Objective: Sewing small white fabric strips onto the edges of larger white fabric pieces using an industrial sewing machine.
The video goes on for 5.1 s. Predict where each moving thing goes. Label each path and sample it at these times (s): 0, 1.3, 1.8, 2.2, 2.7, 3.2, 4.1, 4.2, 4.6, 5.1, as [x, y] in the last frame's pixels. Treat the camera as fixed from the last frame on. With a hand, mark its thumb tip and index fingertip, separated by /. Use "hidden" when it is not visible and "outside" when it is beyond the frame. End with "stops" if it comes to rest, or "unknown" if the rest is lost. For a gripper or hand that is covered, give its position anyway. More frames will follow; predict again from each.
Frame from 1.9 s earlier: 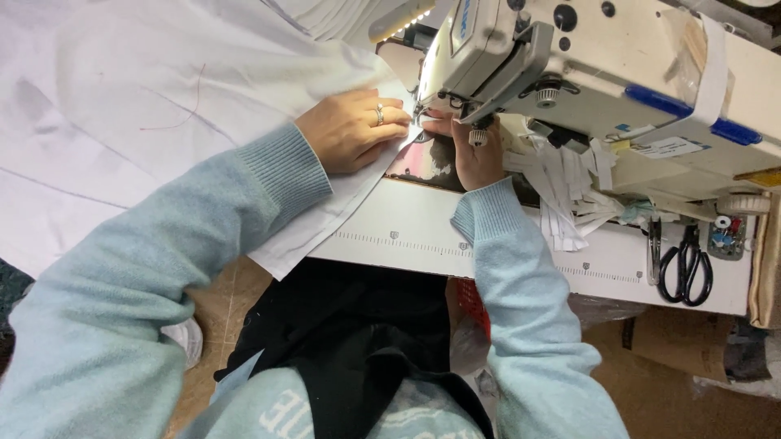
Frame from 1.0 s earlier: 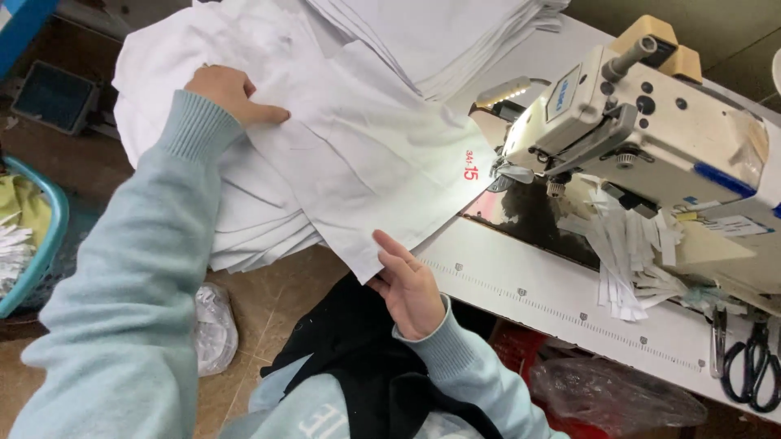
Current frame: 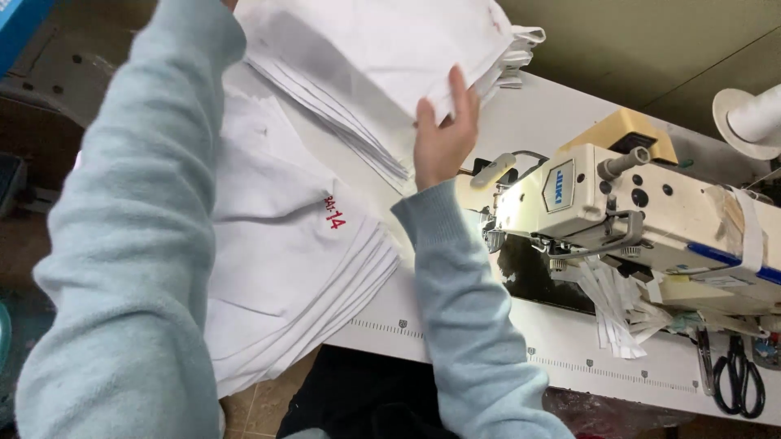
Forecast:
white fabric piece marked 3A1-15: [378, 43] [427, 156] [427, 156] [427, 156] hidden hidden hidden hidden hidden hidden
white fabric piece marked 3A1-14: [256, 226] [335, 285] [364, 250] [367, 243] [386, 258] [382, 271] stops
small white fabric strip: hidden hidden hidden hidden hidden [610, 305] [523, 343] [515, 337] [509, 351] [519, 373]
right hand: [425, 104]/[462, 67] [450, 288]/[456, 257] [472, 295]/[481, 284] [469, 281]/[479, 263] [565, 289]/[575, 289] [609, 313]/[615, 315] [532, 359]/[536, 354] [535, 362]/[533, 358] [532, 399]/[524, 407] [521, 366]/[574, 349]

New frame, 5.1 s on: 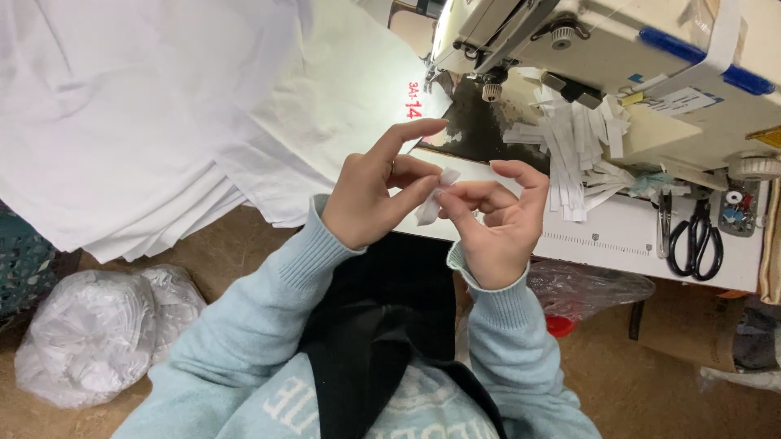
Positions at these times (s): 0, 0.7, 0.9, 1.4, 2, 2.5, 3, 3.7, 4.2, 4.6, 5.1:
white fabric piece marked 3A1-14: [281, 98] [281, 98] [281, 98] [281, 98] [281, 98] [280, 97] [276, 92] [273, 89] [269, 74] stops
small white fabric strip: [434, 196] [439, 197] [439, 200] [429, 218] [444, 196] [452, 150] [435, 110] [434, 102] hidden hidden hidden
left hand: [432, 181]/[439, 122] [431, 188]/[435, 114] [433, 191]/[439, 116] [432, 199]/[431, 117] [444, 175]/[424, 112] [424, 118]/[437, 102] [423, 132]/[431, 117] [413, 139]/[433, 105] [407, 120]/[426, 88] [409, 120]/[425, 91] [415, 109]/[417, 90]
right hand: [441, 193]/[498, 167] [446, 186]/[498, 168] [444, 186]/[495, 168] [438, 203]/[450, 197] [451, 193]/[450, 183] [448, 136]/[452, 133] [436, 110]/[442, 104] [437, 127]/[438, 111] [433, 112]/[429, 90] [436, 111]/[430, 90] [482, 77]/[446, 85]

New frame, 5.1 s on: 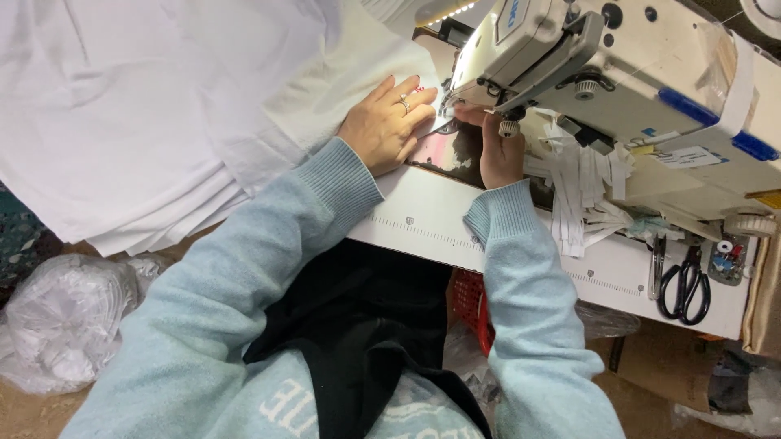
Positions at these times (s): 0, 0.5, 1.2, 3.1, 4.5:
white fabric piece marked 3A1-14: [290, 83] [288, 80] [306, 105] outside outside
white fabric piece marked 3A1-13: [110, 116] [110, 116] [110, 116] [110, 116] [68, 71]
left hand: [424, 135]/[429, 116] [419, 126]/[425, 121] outside outside [264, 65]/[268, 56]
right hand: [495, 114]/[458, 116] [495, 110]/[454, 121] [417, 188]/[399, 171] outside [277, 89]/[297, 73]

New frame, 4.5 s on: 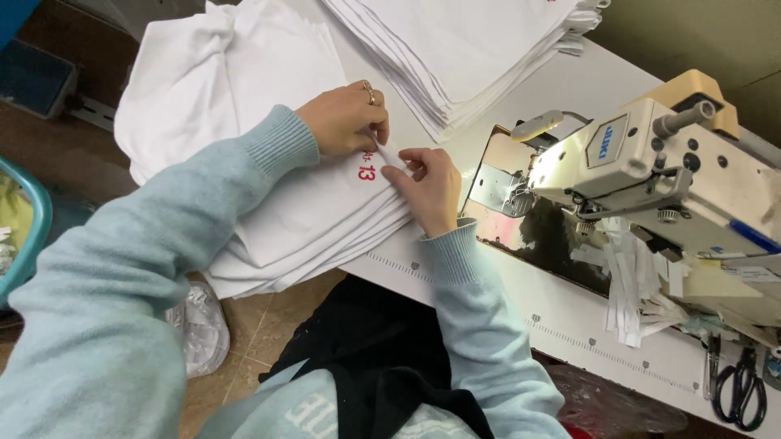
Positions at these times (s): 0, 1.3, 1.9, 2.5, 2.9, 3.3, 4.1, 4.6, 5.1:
white fabric piece marked 3A1-13: [250, 152] [347, 171] [389, 185] [420, 216] stops
small white fabric strip: hidden hidden hidden [620, 301] [594, 309] [535, 313] [549, 319] [535, 329] [544, 353]
left hand: [373, 147]/[378, 141] [497, 222]/[502, 191] [483, 281]/[495, 251] [613, 325]/[596, 300] [562, 295]/[570, 294] [536, 278]/[542, 257] [546, 311]/[556, 248] [538, 314]/[532, 235] [557, 332]/[548, 244]
right hand: [384, 168]/[400, 156] [500, 224]/[515, 214] [619, 222]/[618, 221] [623, 288]/[620, 283] [593, 308]/[597, 305] [530, 355]/[538, 354] [548, 302]/[559, 305] [543, 317]/[553, 307] [581, 351]/[564, 336]

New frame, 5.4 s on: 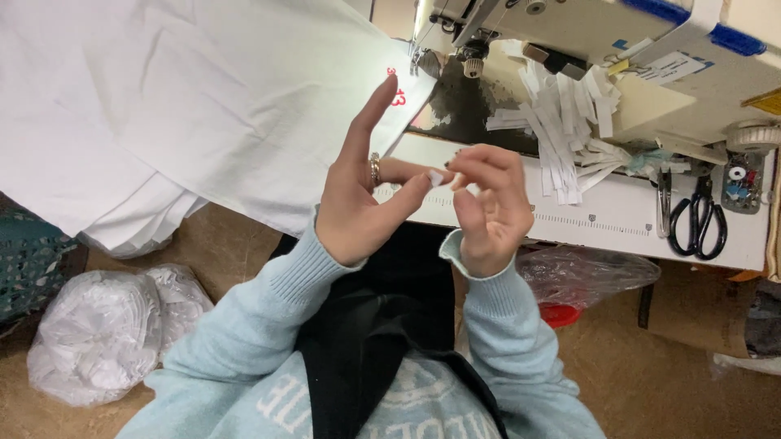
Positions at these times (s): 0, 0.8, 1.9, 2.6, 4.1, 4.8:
white fabric piece marked 3A1-13: [232, 98] [225, 91] [216, 82] [215, 70] [212, 61] [257, 86]
small white fabric strip: [436, 179] [439, 125] [417, 86] hidden hidden outside
left hand: [428, 177]/[389, 84] [399, 106]/[408, 88] [404, 112]/[415, 91] [402, 84]/[403, 78] [396, 70]/[394, 77] [132, 60]/[64, 27]
right hand: [458, 190]/[445, 169] [435, 110]/[438, 111] [422, 99]/[423, 89] [421, 93]/[419, 69] [461, 55]/[428, 76] [337, 187]/[326, 161]

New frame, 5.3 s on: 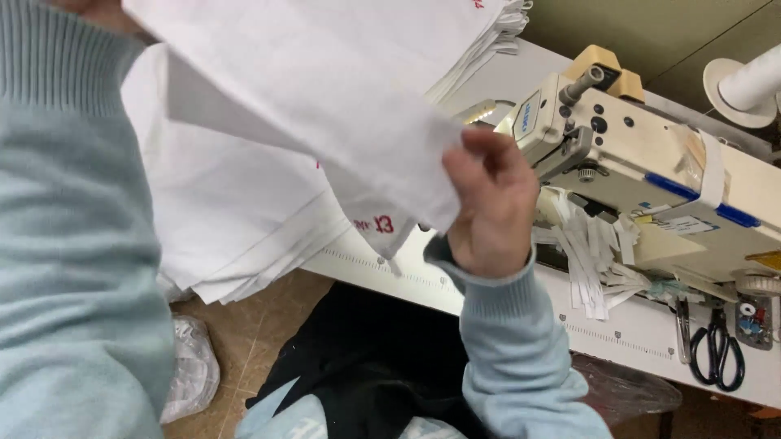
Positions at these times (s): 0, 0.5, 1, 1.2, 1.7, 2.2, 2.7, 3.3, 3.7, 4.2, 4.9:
white fabric piece marked 3A1-13: [323, 98] outside [369, 31] [389, 74] [389, 74] [389, 74] [389, 74] [389, 74] [389, 74] [389, 74] hidden
white fabric piece marked 3A1-12: [226, 189] [226, 189] [226, 189] [226, 189] [182, 169] [249, 203] [309, 184] [336, 183] [342, 183] [342, 194] [342, 194]
small white fabric strip: hidden hidden hidden hidden hidden hidden hidden hidden [576, 240] [554, 271] [518, 284]
left hand: [165, 12]/[171, 19] outside outside [286, 36]/[284, 21] [305, 141]/[321, 116] [307, 121]/[302, 110] [447, 218]/[456, 205] [439, 248]/[450, 219] [461, 269]/[471, 250] [533, 299]/[543, 265] [511, 263]/[521, 260]
right hand: [450, 156]/[467, 131] outside [390, 85]/[411, 66] [348, 142]/[364, 128] [336, 161]/[353, 151] [336, 167]/[349, 167] [461, 209]/[481, 208] [548, 227]/[561, 225] [587, 219]/[598, 223] [595, 266]/[597, 267] [522, 290]/[532, 291]

